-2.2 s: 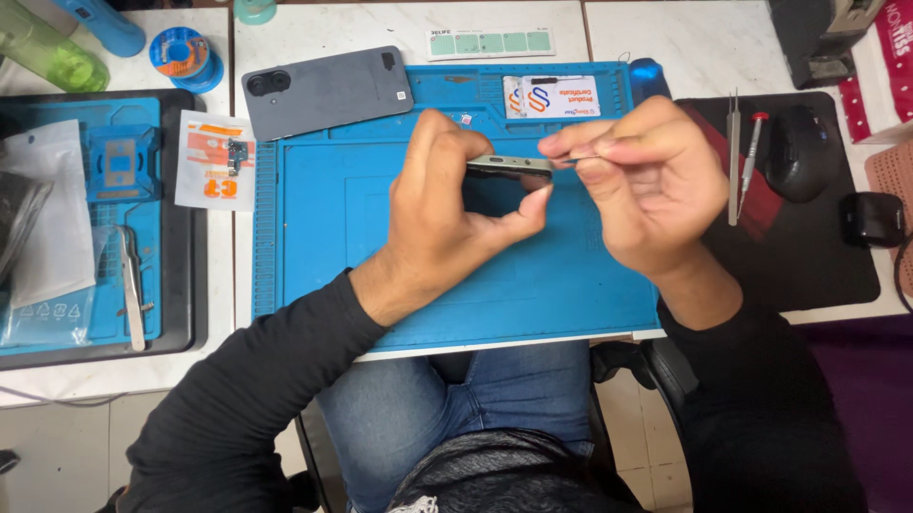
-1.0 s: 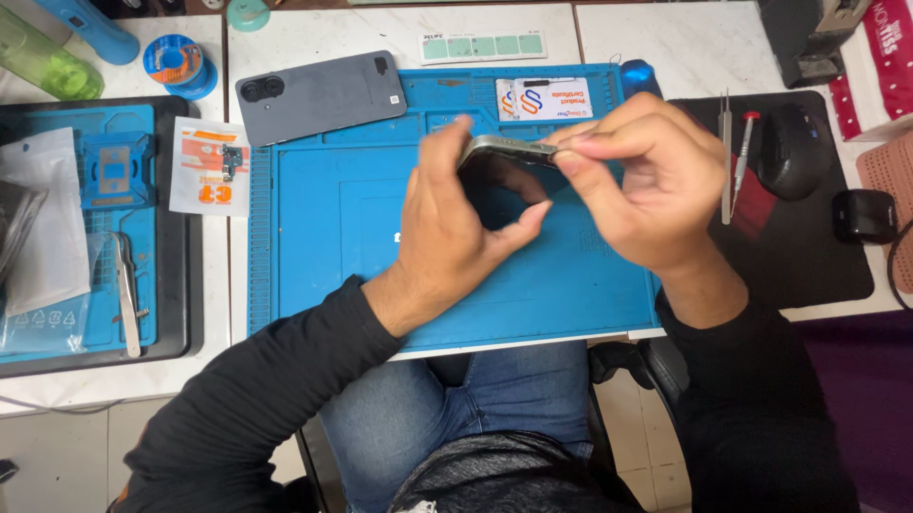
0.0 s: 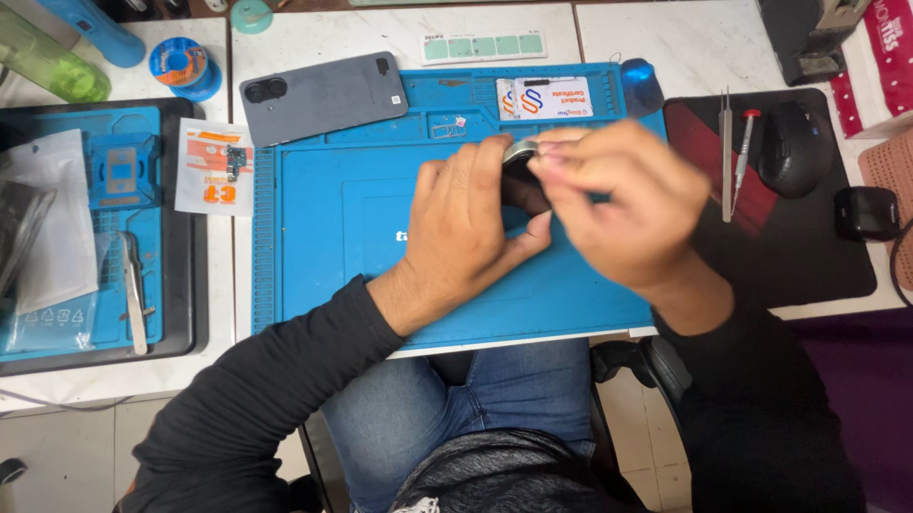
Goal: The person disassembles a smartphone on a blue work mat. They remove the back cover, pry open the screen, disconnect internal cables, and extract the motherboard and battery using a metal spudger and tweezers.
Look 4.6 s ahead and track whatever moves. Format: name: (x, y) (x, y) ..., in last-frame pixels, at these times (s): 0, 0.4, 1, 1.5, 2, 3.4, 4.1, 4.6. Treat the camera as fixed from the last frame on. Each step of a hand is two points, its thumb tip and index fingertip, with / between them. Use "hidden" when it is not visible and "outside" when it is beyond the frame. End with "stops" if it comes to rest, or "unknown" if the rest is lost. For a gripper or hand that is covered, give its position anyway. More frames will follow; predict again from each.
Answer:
smartphone body: (519, 180) (525, 187) (485, 184) (479, 186) (476, 197) (491, 175) (517, 178) (511, 180)
silver phone midframe: (519, 150) (525, 148) (485, 161) (484, 160) (469, 169) (491, 155) (517, 164) (507, 161)
metal opening pick: (536, 157) (582, 124) (564, 132) (553, 139) (523, 161) (523, 156) (535, 161) (521, 163)
left hand: (542, 220)/(508, 134) (522, 233)/(506, 131) (464, 221)/(500, 138) (459, 223)/(491, 136) (459, 228)/(494, 148) (430, 155)/(430, 146) (467, 175)/(472, 149) (470, 179)/(475, 152)
right hand: (544, 156)/(557, 155) (594, 131)/(606, 120) (568, 135)/(578, 123) (552, 144)/(562, 136) (530, 159)/(544, 163) (532, 158)/(541, 162) (548, 156)/(546, 145) (528, 170)/(535, 164)

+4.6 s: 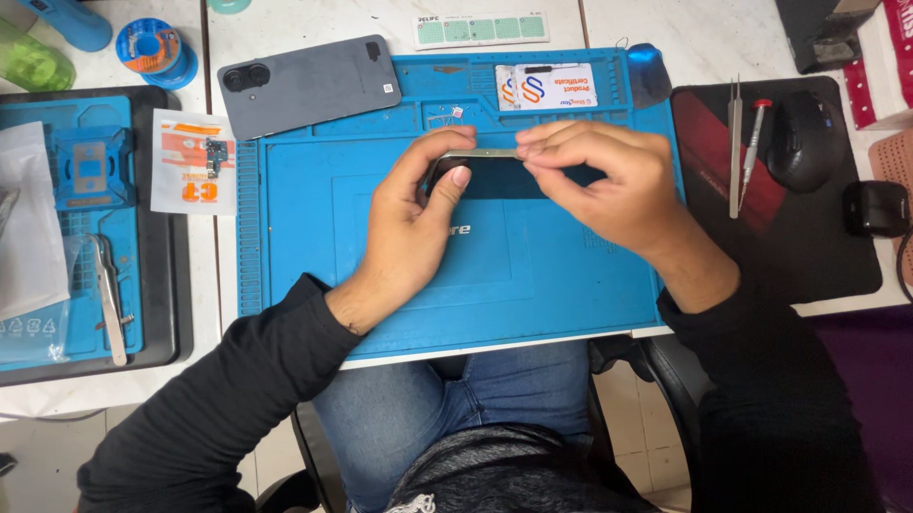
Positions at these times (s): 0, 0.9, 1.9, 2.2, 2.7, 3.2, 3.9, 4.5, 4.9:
smartphone body: (511, 174) (507, 176) (460, 174) (465, 176) (472, 178) (477, 168) (478, 166) (482, 163) (489, 165)
silver phone midframe: (506, 154) (497, 160) (466, 153) (470, 150) (475, 153) (482, 148) (482, 143) (486, 141) (492, 140)
metal opening pick: (522, 157) (498, 157) (536, 180) (543, 166) (536, 170) (548, 145) (547, 136) (523, 145) (526, 143)
left hand: (468, 173)/(473, 144) (476, 180)/(482, 152) (511, 194)/(410, 125) (508, 186)/(424, 125) (510, 190)/(443, 141) (510, 186)/(455, 135) (505, 186)/(462, 129) (506, 186)/(467, 128) (513, 183)/(472, 118)
right hand: (529, 164)/(537, 158) (509, 156)/(522, 144) (543, 191)/(577, 179) (546, 178)/(574, 172) (537, 175)/(569, 186) (554, 161)/(582, 155) (547, 144)/(579, 148) (528, 151)/(551, 161) (528, 146)/(561, 151)

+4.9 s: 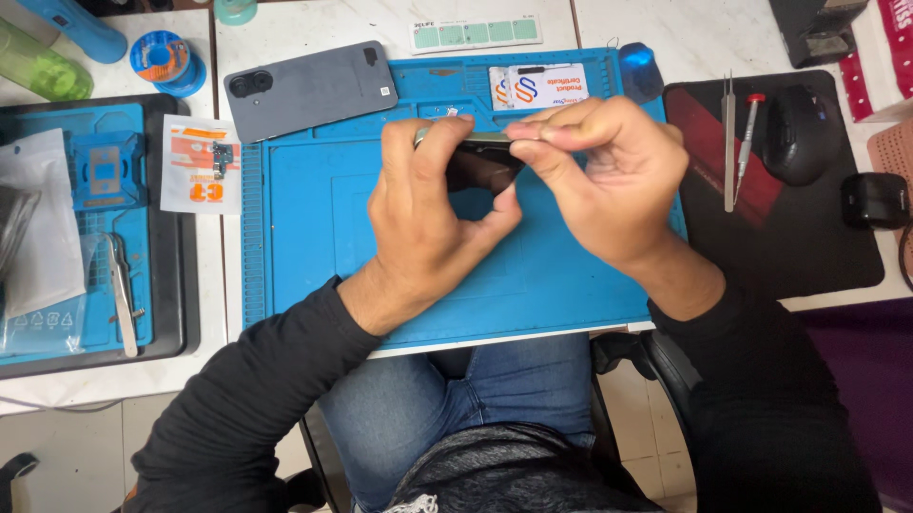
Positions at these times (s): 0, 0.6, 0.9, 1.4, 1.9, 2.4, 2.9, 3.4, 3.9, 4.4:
smartphone body: (481, 161) (488, 164) (442, 217) (443, 222) (425, 196) (443, 186) (465, 218) (483, 222) (488, 222) (497, 226)
silver phone midframe: (484, 137) (490, 138) (434, 217) (449, 213) (426, 183) (443, 187) (455, 217) (471, 222) (472, 222) (451, 248)
metal opening pick: (516, 140) (524, 142) (609, 125) (573, 119) (579, 149) (579, 158) stops
red-capped precision screwdriver: (747, 138) (747, 138) (747, 138) (747, 138) (747, 138) (747, 138) (747, 138) (747, 138) (747, 138) (781, 62)
left hand: (506, 180)/(461, 115) (514, 191)/(462, 110) (453, 183)/(475, 92) (426, 145)/(532, 138) (390, 112)/(444, 71) (451, 180)/(404, 80) (431, 265)/(415, 149) (425, 271)/(423, 170) (433, 279)/(438, 181) (439, 276)/(459, 175)
right hand: (518, 142)/(550, 145) (536, 150)/(564, 143) (623, 128)/(676, 109) (575, 125)/(599, 110) (578, 154)/(565, 145) (580, 143)/(567, 138) (638, 190)/(629, 174) outside (800, 129)/(795, 123) (762, 79)/(800, 37)

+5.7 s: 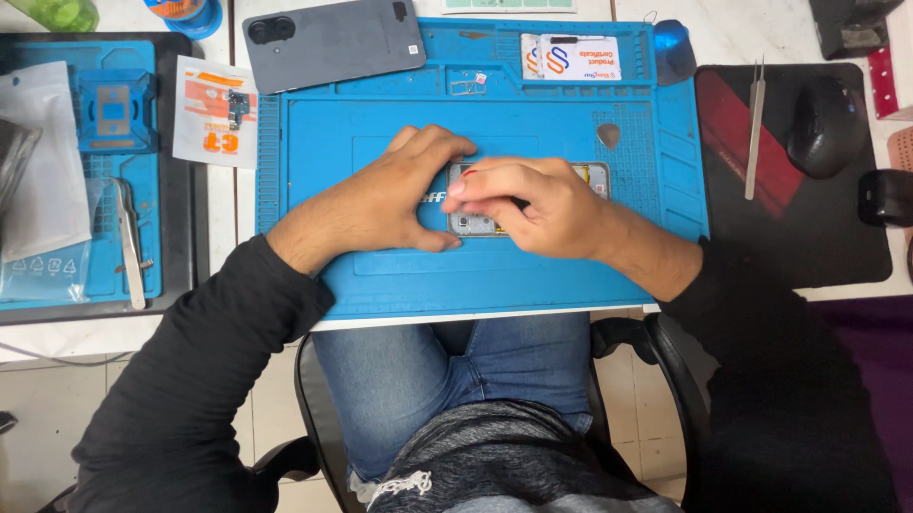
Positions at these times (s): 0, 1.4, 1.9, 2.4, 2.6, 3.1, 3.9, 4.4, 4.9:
red-capped precision screwdriver: (466, 177) (479, 170) (482, 178) (484, 181) (483, 183) (473, 177) (644, 50) (684, 55) (602, 73)
left hand: (451, 247)/(472, 156) (450, 249)/(467, 171) (450, 218)/(465, 202) (453, 212)/(468, 201) (455, 208)/(468, 199) (451, 221)/(469, 194) (457, 213)/(455, 201) (444, 90)/(442, 77) (449, 73)/(461, 40)
right hand: (465, 212)/(459, 185) (475, 208)/(476, 175) (481, 195)/(477, 166) (482, 197)/(475, 178) (478, 198)/(474, 182) (467, 211)/(456, 168) (613, 66)/(666, 6) (655, 56)/(653, 43) (586, 128)/(565, 111)

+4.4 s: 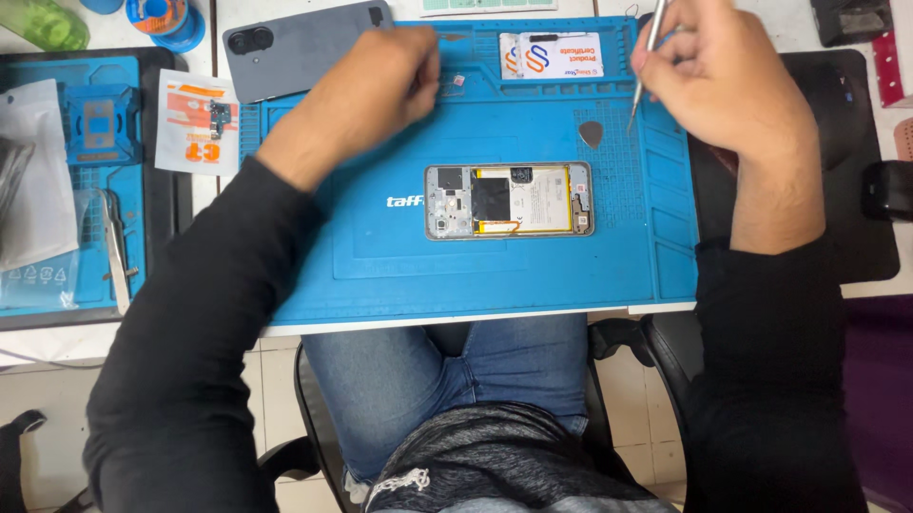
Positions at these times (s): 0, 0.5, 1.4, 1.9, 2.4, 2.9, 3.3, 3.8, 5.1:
smartphone body: (509, 200) (509, 200) (505, 184) (454, 145) (470, 147) (471, 152) (468, 151) (482, 156) (472, 156)
silver phone midframe: (492, 198) (492, 198) (496, 182) (454, 142) (470, 144) (487, 115) (496, 114) (497, 124) (480, 144)
metal opening pick: (591, 133) (591, 133) (592, 133) (588, 125) (520, 117) (524, 133) (509, 139) (542, 119) hidden
red-capped precision screwdriver: (649, 50) (555, 73) (729, 104) stops
left hand: (429, 92)/(426, 79) (432, 75)/(442, 42) (449, 232)/(448, 127) (420, 94)/(393, 52) (481, 148)/(434, 51) (515, 195)/(468, 95) (523, 180)/(478, 105) (498, 203)/(482, 120) (447, 107)/(513, 128)
right hand: (642, 51)/(639, 37) (573, 126)/(552, 109) (600, 153)/(600, 121) (584, 140)/(593, 118) (544, 124)/(550, 95) (535, 144)/(555, 128) (508, 144)/(533, 159) (551, 132)/(572, 114) unknown

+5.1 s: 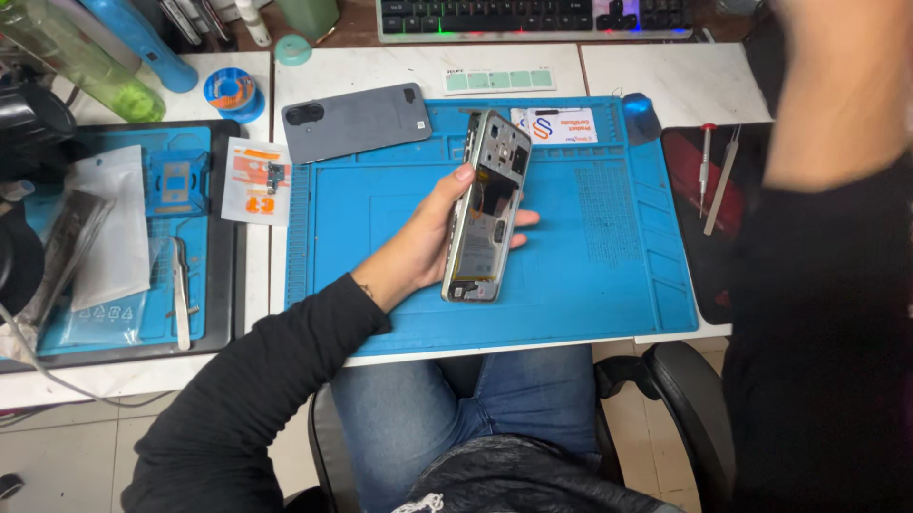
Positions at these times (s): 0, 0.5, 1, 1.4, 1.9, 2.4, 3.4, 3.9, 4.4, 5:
smartphone body: (485, 207) (488, 210) (482, 211) (480, 219) (484, 232) (478, 232) (473, 228) (479, 240) (459, 191) (436, 181)
silver phone midframe: (492, 197) (495, 198) (489, 198) (487, 208) (498, 223) (493, 229) (503, 260) (512, 278) (579, 238) (561, 246)
left hand: (465, 166)/(519, 183) (470, 166)/(518, 179) (448, 161)/(522, 174) (450, 166)/(519, 185) (468, 183)/(519, 200) (471, 185)/(514, 212) (472, 174)/(516, 202) (488, 193)/(518, 234) (448, 165)/(490, 152) (461, 183)/(457, 148)

